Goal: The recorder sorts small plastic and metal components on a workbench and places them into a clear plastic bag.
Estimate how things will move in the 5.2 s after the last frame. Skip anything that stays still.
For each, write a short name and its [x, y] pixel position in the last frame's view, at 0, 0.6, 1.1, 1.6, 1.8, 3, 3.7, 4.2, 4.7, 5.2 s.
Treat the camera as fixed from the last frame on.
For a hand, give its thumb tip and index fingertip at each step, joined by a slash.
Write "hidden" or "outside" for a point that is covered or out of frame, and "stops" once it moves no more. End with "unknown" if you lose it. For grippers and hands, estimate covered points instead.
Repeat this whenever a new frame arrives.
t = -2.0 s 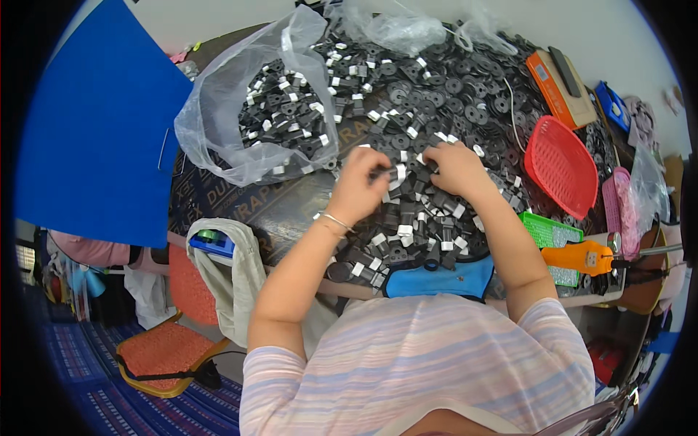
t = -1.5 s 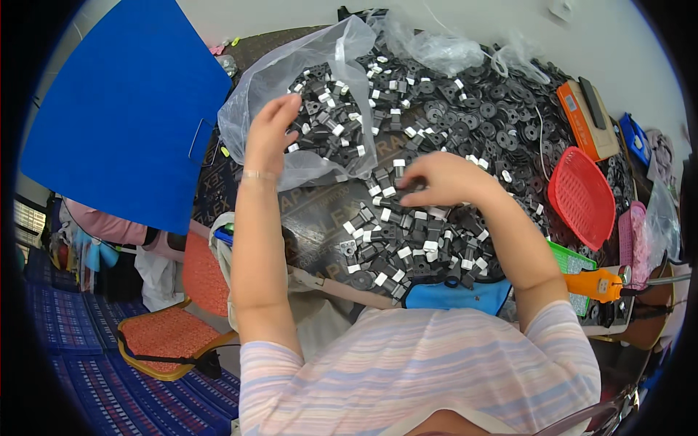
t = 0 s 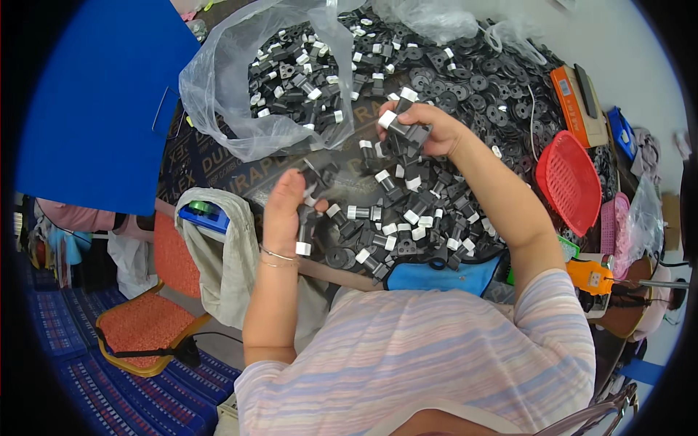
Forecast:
large clear plastic bag of parts: [273, 74] [271, 91] [279, 105] stops
handful of black and white parts: [404, 122] [291, 59] hidden hidden hidden hidden hidden hidden hidden hidden
handful of black and white parts: hidden hidden [361, 204] [378, 207] [376, 203] hidden hidden hidden hidden hidden
handful of black and white parts: hidden hidden hidden hidden hidden hidden hidden [418, 214] [423, 217] [459, 153]
handful of black and white parts: hidden hidden hidden hidden hidden hidden hidden hidden [403, 224] [388, 195]
left hand: [295, 171]/[311, 173] [228, 130]/[241, 123] [349, 248]/[346, 201] [378, 241]/[373, 204] [372, 232]/[365, 203] [310, 206]/[287, 180] [395, 242]/[405, 198] [355, 169]/[352, 135] [401, 259]/[412, 226] [399, 221]/[397, 195]
right hand: [400, 118]/[380, 111] [277, 51]/[275, 56] [376, 187]/[351, 155] [403, 209]/[374, 186] [405, 202]/[376, 183] [374, 181]/[362, 158] [422, 238]/[411, 199] [431, 225]/[404, 190] [434, 225]/[421, 215] [455, 171]/[455, 149]

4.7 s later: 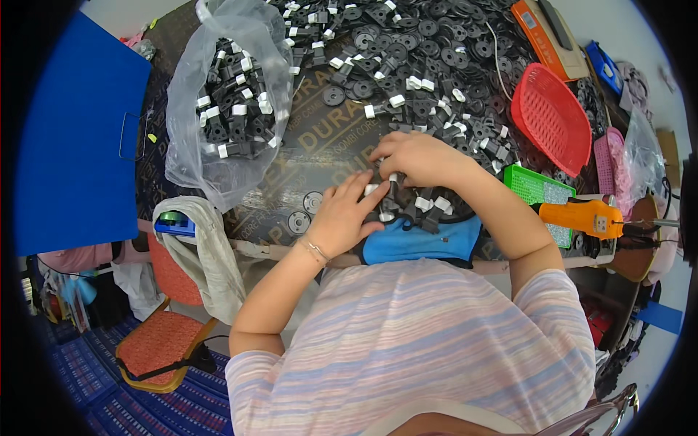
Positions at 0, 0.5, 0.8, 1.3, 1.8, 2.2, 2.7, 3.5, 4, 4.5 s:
large clear plastic bag of parts: [229, 104] [229, 104] [229, 104] [229, 104] [221, 65] [242, 76] stops
handful of black and white parts: [393, 180] [413, 104] [390, 108] [244, 69] hidden hidden hidden hidden hidden hidden
handful of black and white parts: [371, 191] [347, 163] [380, 166] [282, 138] hidden hidden hidden hidden hidden hidden
black and white plastic part: hidden hidden hidden hidden hidden hidden [324, 158] [298, 114] hidden hidden
handful of black and white parts: hidden hidden hidden hidden hidden hidden [340, 59] [377, 79] [379, 101] [364, 91]
left hand: [376, 228]/[381, 192] [365, 189]/[356, 162] [376, 201]/[386, 181] [294, 153]/[282, 134] [191, 45]/[166, 50] [330, 135]/[321, 88] [297, 193]/[285, 175] [299, 129]/[297, 110] [362, 126]/[355, 94] [308, 127]/[308, 107]
right hand: [407, 186]/[390, 178] [412, 124]/[408, 101] [394, 133]/[375, 106] [228, 44]/[245, 50] outside [361, 104]/[350, 60] [362, 65]/[343, 52] [379, 94]/[372, 83] [381, 127]/[380, 104] [360, 111]/[355, 106]

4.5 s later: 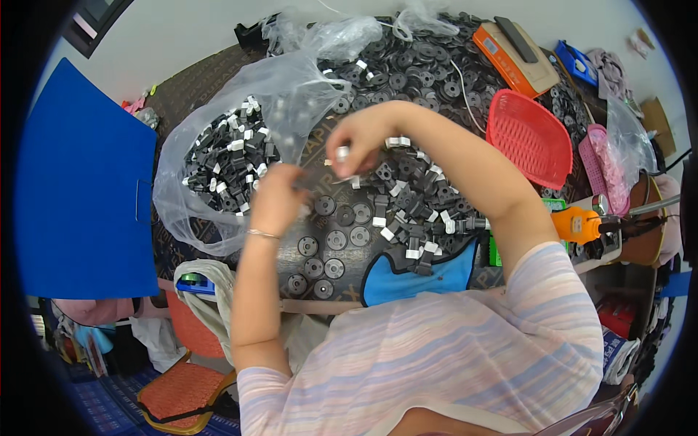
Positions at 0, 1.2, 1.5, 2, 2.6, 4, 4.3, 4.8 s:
handful of black and white parts: hidden [382, 141] [378, 142] [398, 114] hidden hidden hidden hidden
handful of black and white parts: hidden hidden hidden hidden hidden [407, 186] [428, 156] [378, 163]
handful of black and white parts: hidden hidden hidden hidden hidden [393, 217] [394, 207] [275, 178]
left hand: [302, 194]/[300, 176] [337, 184]/[335, 145] [262, 183]/[235, 138] [288, 262]/[268, 241] [339, 289]/[300, 251] [392, 230]/[392, 195] [389, 217]/[394, 198] [273, 184]/[267, 166]
right hand: [342, 177]/[338, 172] [382, 160]/[379, 124] [380, 154]/[379, 128] [394, 91]/[375, 102] [255, 118]/[258, 111] [415, 202]/[405, 176] [436, 160]/[432, 143] [368, 154]/[357, 144]

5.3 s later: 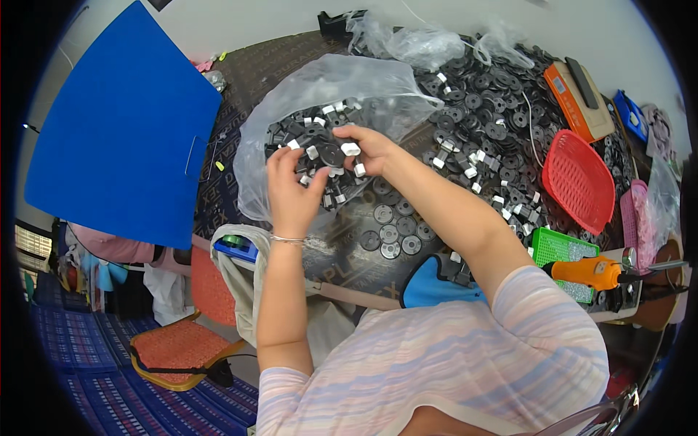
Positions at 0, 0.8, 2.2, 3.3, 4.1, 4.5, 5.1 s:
handful of black and white parts: hidden hidden hidden hidden [462, 208] [469, 222] [459, 219]
left hand: [325, 174]/[303, 152] [332, 246]/[321, 209] [408, 215]/[407, 198] [428, 190]/[433, 169] [398, 199]/[406, 178] [421, 202]/[428, 191] [433, 220]/[442, 209]
right hand: [333, 129]/[329, 136] [334, 82]/[338, 65] [453, 188]/[450, 176] [467, 214]/[468, 187] [472, 216]/[474, 202] [479, 226]/[474, 213] [476, 227]/[474, 213]

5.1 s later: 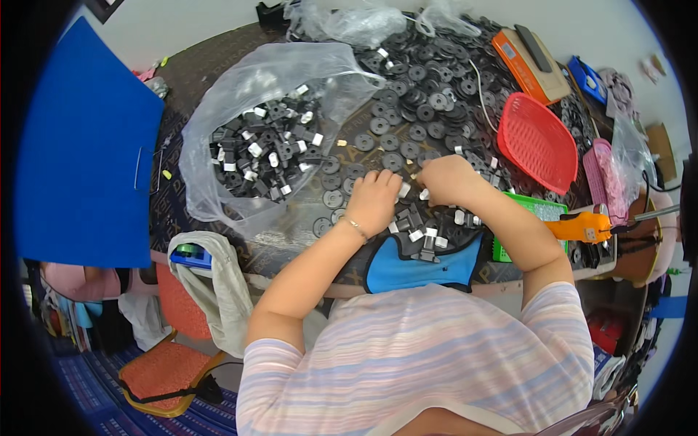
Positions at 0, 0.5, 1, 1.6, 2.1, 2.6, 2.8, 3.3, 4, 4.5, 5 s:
large clear plastic bag of parts: [267, 136] [267, 136] [253, 111] [260, 127] stops
handful of black and white parts: [414, 193] [341, 134] hidden hidden hidden hidden hidden hidden hidden hidden hidden
handful of black and white parts: hidden hidden hidden [456, 152] [464, 152] [430, 162] [426, 164] [391, 162] hidden hidden hidden
handful of black and white parts: hidden hidden hidden hidden [381, 209] [409, 186] [380, 181] hidden hidden hidden hidden
handful of black and white parts: hidden hidden hidden hidden hidden hidden hidden hidden hidden [441, 198] [417, 190]
left hand: [387, 198]/[395, 185] [314, 154]/[319, 142] [176, 118]/[183, 115] [403, 223]/[408, 189] [388, 211]/[381, 194] [410, 204]/[414, 174] [386, 189]/[384, 171] [223, 101]/[215, 105] [371, 224]/[367, 183] [428, 251]/[435, 200] [423, 194]/[421, 180]
right hand: [434, 199]/[430, 185] [365, 135]/[365, 124] [257, 55]/[268, 42] [461, 160]/[461, 133] [456, 173]/[464, 146] [426, 183]/[429, 157] [432, 180]/[430, 157] [386, 185]/[379, 154] [438, 193]/[432, 153] [446, 204]/[448, 191] [440, 246]/[434, 217]

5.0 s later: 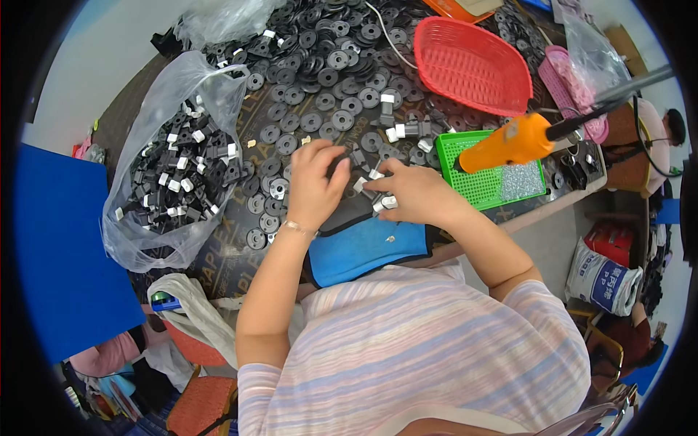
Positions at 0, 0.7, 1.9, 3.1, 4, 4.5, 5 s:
blue fabric pouch with black trim: [368, 247] [363, 239] [372, 224] stops
group of round black discs: [268, 205] [268, 205] [272, 220] [309, 144] [336, 123] stops
left hand: [348, 168]/[341, 153] [195, 151]/[156, 139] [261, 251]/[256, 248] [324, 156]/[289, 132] [242, 175]/[243, 158] [280, 167]/[269, 162] [355, 166]/[361, 152]
right hand: [386, 217]/[370, 187] [389, 218]/[372, 209] [305, 195]/[293, 181] [328, 147]/[322, 121] [411, 130]/[399, 116] [397, 120]/[386, 101] [405, 145]/[397, 129]

